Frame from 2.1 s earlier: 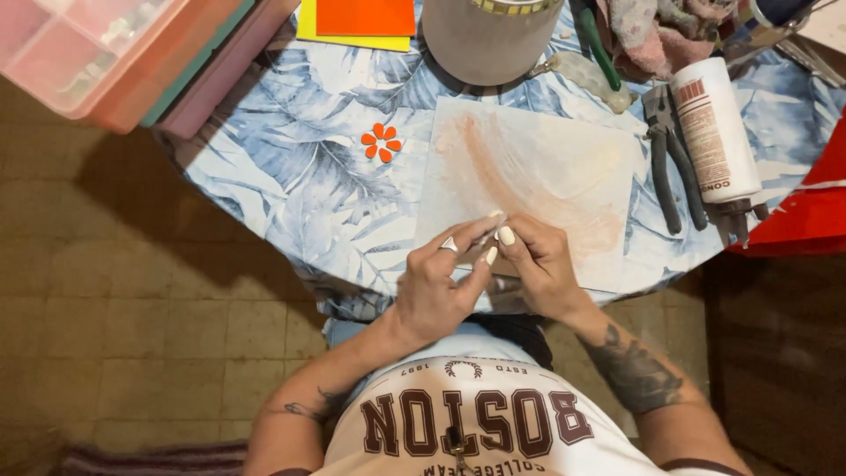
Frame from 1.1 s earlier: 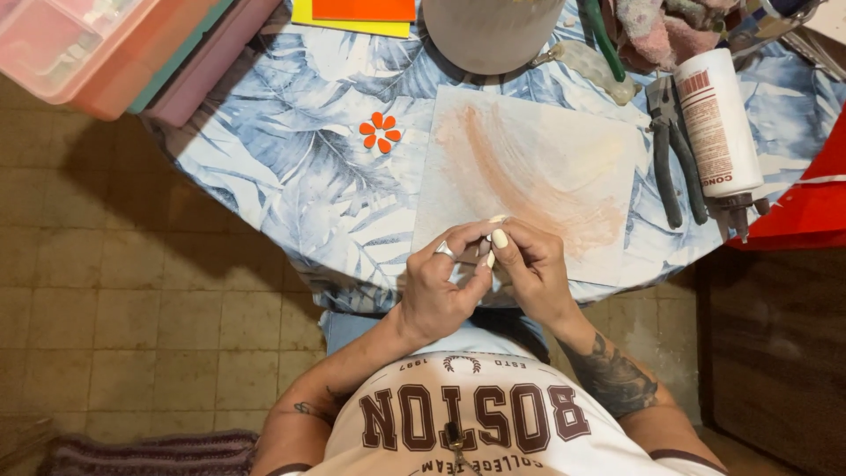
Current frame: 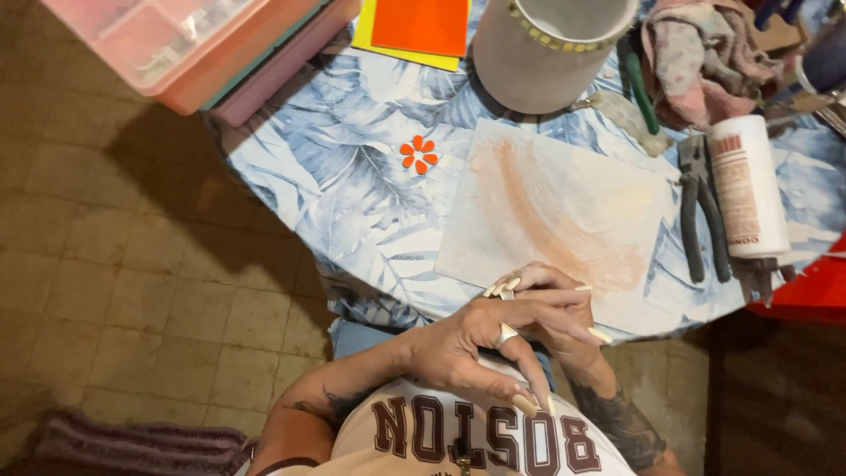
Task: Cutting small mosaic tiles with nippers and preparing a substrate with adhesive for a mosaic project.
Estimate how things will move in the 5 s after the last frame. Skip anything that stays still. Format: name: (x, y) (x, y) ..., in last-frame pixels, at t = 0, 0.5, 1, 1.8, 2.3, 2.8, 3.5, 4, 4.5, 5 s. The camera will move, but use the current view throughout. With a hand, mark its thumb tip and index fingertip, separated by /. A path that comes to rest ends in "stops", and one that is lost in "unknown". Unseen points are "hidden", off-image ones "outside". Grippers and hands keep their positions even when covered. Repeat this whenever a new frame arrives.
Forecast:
small round white mosaic tile: (488, 239) (466, 208) (423, 158) (416, 152) (407, 141) stops
left hand: (520, 388)/(546, 399) (470, 222)/(467, 201) (422, 160)/(425, 144) (395, 162)/(404, 142) (370, 157)/(371, 131) (375, 163)/(379, 146) (385, 151)/(376, 139) stops
right hand: (530, 317)/(513, 294) (497, 229)/(499, 182) (441, 156)/(437, 138) (417, 151)/(422, 144) (410, 140)/(409, 131) (409, 142)/(408, 133) (416, 162)/(422, 148) (412, 159)/(419, 148) stops

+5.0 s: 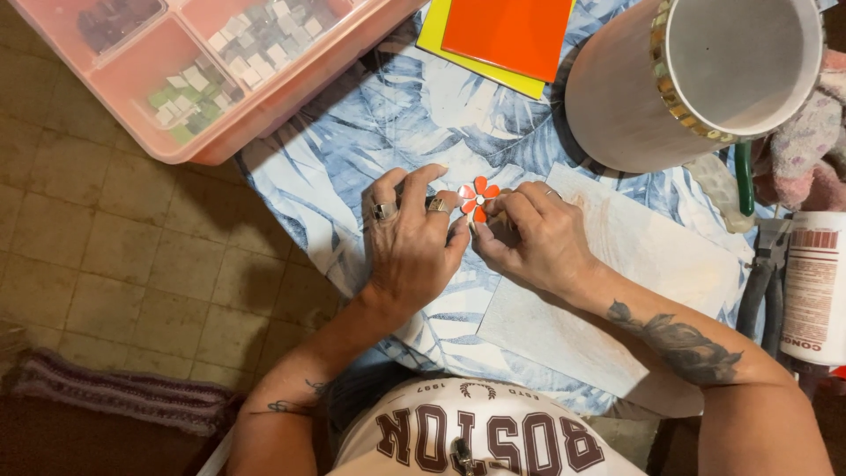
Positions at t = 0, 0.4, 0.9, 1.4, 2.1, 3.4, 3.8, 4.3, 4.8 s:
left hand: (457, 217)/(453, 208) (458, 217)/(454, 207) (457, 216)/(455, 193) (459, 220)/(455, 193) (464, 222)/(462, 192) (456, 221)/(455, 210) (455, 221)/(454, 211) (457, 220)/(455, 194) (478, 227)/(462, 191)
right hand: (478, 224)/(494, 214) (478, 223)/(494, 215) (497, 216)/(516, 206) (498, 216)/(513, 208) (494, 216)/(510, 207) (500, 199)/(498, 183) (502, 200)/(500, 187) (506, 194)/(504, 186) (504, 188)/(501, 182)

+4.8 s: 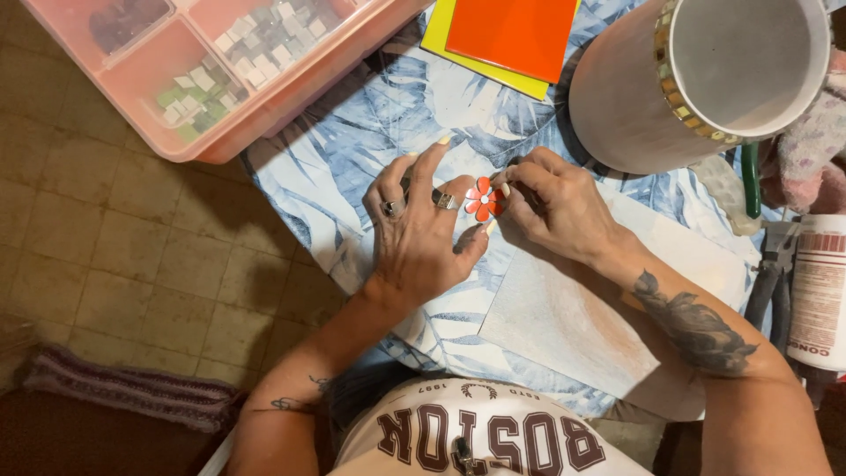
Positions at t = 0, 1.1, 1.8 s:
left hand: (480, 227)/(464, 190) (484, 226)/(471, 194) (457, 225)/(454, 192)
right hand: (507, 189)/(504, 182) (504, 188)/(501, 184) (522, 196)/(518, 186)

